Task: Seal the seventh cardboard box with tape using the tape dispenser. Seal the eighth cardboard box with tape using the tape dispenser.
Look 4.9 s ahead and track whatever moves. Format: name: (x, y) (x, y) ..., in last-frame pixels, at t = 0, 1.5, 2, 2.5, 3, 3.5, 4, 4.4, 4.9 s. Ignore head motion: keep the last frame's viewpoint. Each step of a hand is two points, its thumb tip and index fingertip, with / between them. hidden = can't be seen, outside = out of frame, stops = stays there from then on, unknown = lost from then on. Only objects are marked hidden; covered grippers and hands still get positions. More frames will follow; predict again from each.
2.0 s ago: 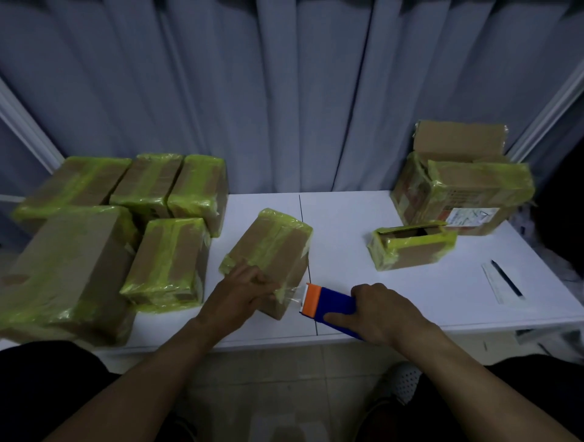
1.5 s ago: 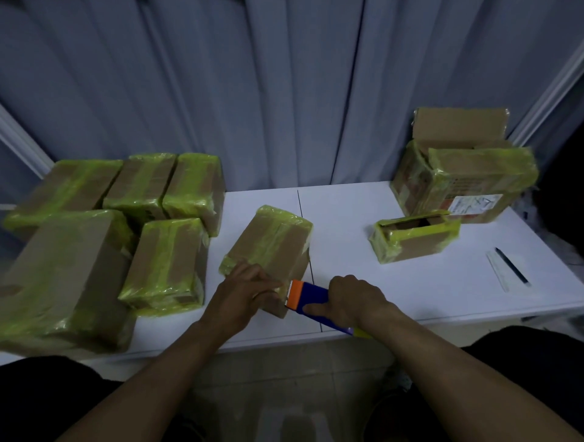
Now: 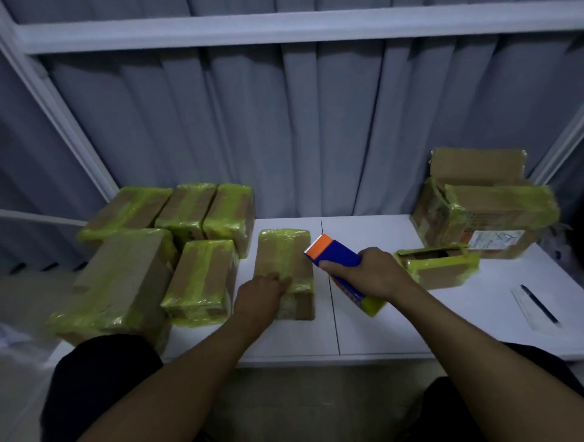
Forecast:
blue and orange tape dispenser: (341, 266) (481, 259) (456, 257) (348, 276) (327, 288) (327, 287) (332, 284) (325, 290) (323, 291)
medium cardboard box with yellow tape: (286, 272) (273, 221) stops
small narrow cardboard box with yellow tape: (438, 267) (443, 265) (408, 285) (324, 330) (314, 328) (311, 323) stops
left hand: (283, 295)/(288, 279) (429, 276)/(429, 255) (378, 282)/(379, 282) (288, 332)/(294, 310) (292, 342)/(294, 319) (285, 344)/(290, 320) (277, 270)/(286, 269) (279, 277)/(289, 278) (279, 277)/(284, 283)
right hand: (323, 260)/(349, 268) (463, 248)/(486, 271) (441, 249)/(460, 269) (340, 275)/(354, 288) (321, 282)/(331, 298) (318, 284)/(330, 294) (328, 300)/(336, 289) (323, 314)/(328, 293) (318, 314)/(324, 295)

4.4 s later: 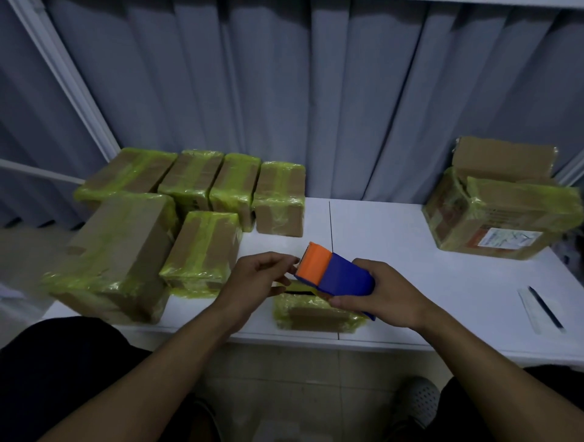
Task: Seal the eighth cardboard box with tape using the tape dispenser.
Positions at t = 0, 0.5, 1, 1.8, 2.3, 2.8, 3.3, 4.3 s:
blue and orange tape dispenser: (338, 276) (334, 277) (322, 273) (324, 279) (328, 286) (324, 289) (328, 287) (308, 283)
small narrow cardboard box with yellow tape: (317, 309) (317, 309) (317, 309) (317, 309) (317, 309) (317, 309) (320, 303) (298, 301)
left hand: (289, 258)/(299, 260) (288, 258)/(293, 264) (271, 256)/(274, 261) (230, 287)/(234, 285) (254, 301)/(251, 310) (280, 307)/(264, 308) (278, 290)/(290, 302) (264, 284)/(264, 293)
right hand: (335, 301)/(338, 279) (328, 300)/(334, 280) (317, 288)/(331, 277) (312, 288)/(330, 272) (313, 297)/(333, 274) (307, 298)/(330, 276) (313, 296)/(336, 277) (299, 277)/(318, 280)

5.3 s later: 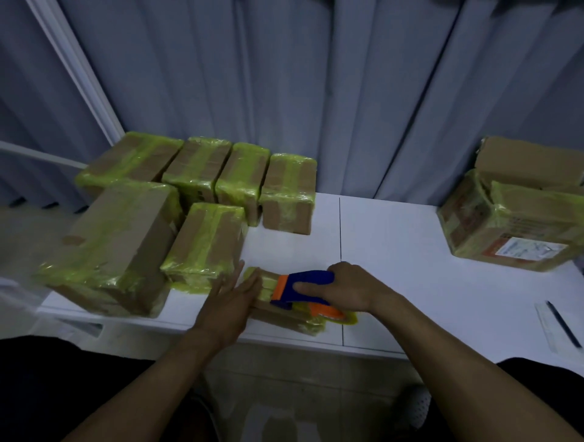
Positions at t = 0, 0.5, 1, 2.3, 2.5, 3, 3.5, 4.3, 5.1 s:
blue and orange tape dispenser: (310, 291) (310, 291) (333, 304) (343, 307) (343, 306) (369, 318) (367, 323) (375, 340) (349, 329)
small narrow cardboard box with yellow tape: (284, 301) (283, 303) (287, 305) (278, 292) (275, 291) (281, 292) stops
left hand: (243, 304)/(261, 272) (279, 322)/(266, 276) (277, 320)/(270, 277) (250, 312)/(271, 278) (291, 319)/(295, 280) (297, 316)/(297, 279) (315, 337)/(314, 291) (322, 320)/(313, 295) (315, 320)/(310, 298)
right hand: (294, 286)/(324, 297) (303, 280)/(320, 292) (321, 298)/(343, 308) (333, 303)/(350, 313) (332, 301)/(348, 311) (361, 313)/(373, 323) (357, 320)/(367, 322) (360, 331)/(378, 346) (331, 328)/(356, 331)

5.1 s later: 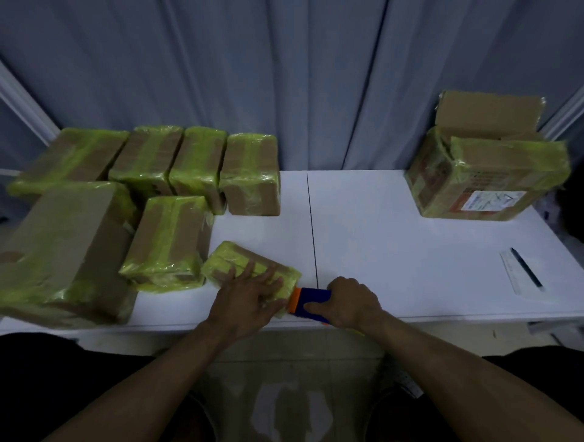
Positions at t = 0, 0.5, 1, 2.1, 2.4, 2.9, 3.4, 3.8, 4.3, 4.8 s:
blue and orange tape dispenser: (322, 304) (358, 293) (358, 287) (312, 322) (318, 323) (312, 325) (319, 320) (313, 316) (307, 304) (307, 301)
small narrow cardboard box with yellow tape: (252, 276) (256, 263) (282, 262) (277, 261) stops
left hand: (285, 301)/(281, 280) (285, 302)/(281, 276) (294, 299)/(292, 271) (263, 298)/(269, 290) (260, 289)/(269, 292) (259, 296)/(261, 294) (243, 290)/(244, 288) (239, 295)/(242, 293) (243, 293)/(246, 291) (263, 289)/(257, 282)
right hand: (304, 306)/(330, 305) (344, 287)/(370, 303) (353, 287)/(366, 297) (310, 339)/(324, 326) (317, 341)/(325, 324) (306, 337)/(328, 337) (313, 331)/(343, 330) (299, 328)/(326, 312) (290, 316)/(319, 284) (293, 311)/(321, 282)

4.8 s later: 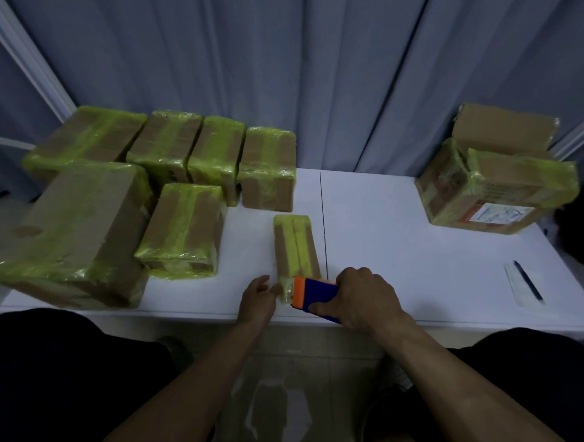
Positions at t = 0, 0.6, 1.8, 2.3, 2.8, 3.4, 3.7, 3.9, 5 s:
blue and orange tape dispenser: (324, 297) (325, 299) (353, 303) (345, 300) (344, 308) (344, 310) (344, 312) (342, 316) (349, 313)
left hand: (277, 283)/(270, 276) (287, 298)/(289, 283) (287, 302)/(289, 285) (304, 305)/(301, 280) (289, 304)/(295, 283) (286, 308)/(299, 285) (286, 314)/(302, 291) (286, 309)/(299, 288) (284, 296)/(289, 286)
right hand: (311, 306)/(338, 280) (312, 308)/(339, 281) (339, 315)/(367, 297) (332, 312)/(356, 284) (333, 321)/(358, 299) (330, 321)/(358, 304) (329, 321)/(358, 306) (329, 323)/(355, 309) (335, 322)/(360, 308)

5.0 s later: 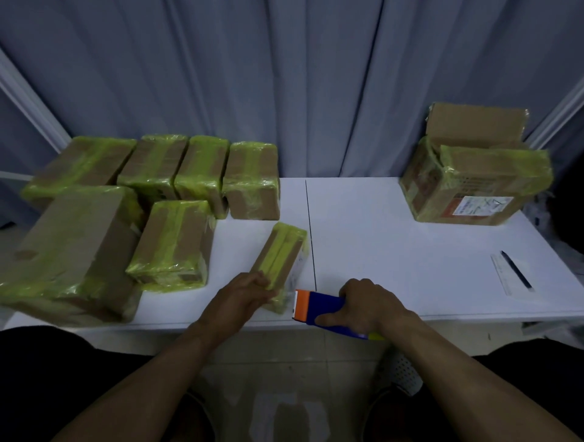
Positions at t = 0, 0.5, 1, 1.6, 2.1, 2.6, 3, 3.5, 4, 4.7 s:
blue and orange tape dispenser: (330, 312) (315, 312) (311, 312) (324, 298) (334, 295) (342, 294) (338, 294) (311, 297) (296, 301) (306, 304)
small narrow cardboard box with yellow tape: (281, 264) (275, 267) (273, 267) (260, 261) (270, 281) (270, 270) (276, 262) (271, 259) stops
left hand: (267, 300)/(273, 290) (264, 299)/(265, 294) (266, 300)/(273, 293) (265, 301)/(249, 278) (236, 297)/(250, 276) (305, 308)/(291, 281) (270, 305)/(276, 272) (267, 267)/(276, 270) (251, 272)/(258, 274) (222, 272)/(227, 271)
right hand: (316, 321)/(342, 306) (296, 319)/(329, 308) (299, 316)/(324, 296) (310, 299)/(340, 303) (320, 292)/(344, 299) (331, 286)/(348, 300) (328, 293)/(348, 305) (307, 304)/(323, 306) (292, 310)/(307, 305) (302, 312)/(319, 306)

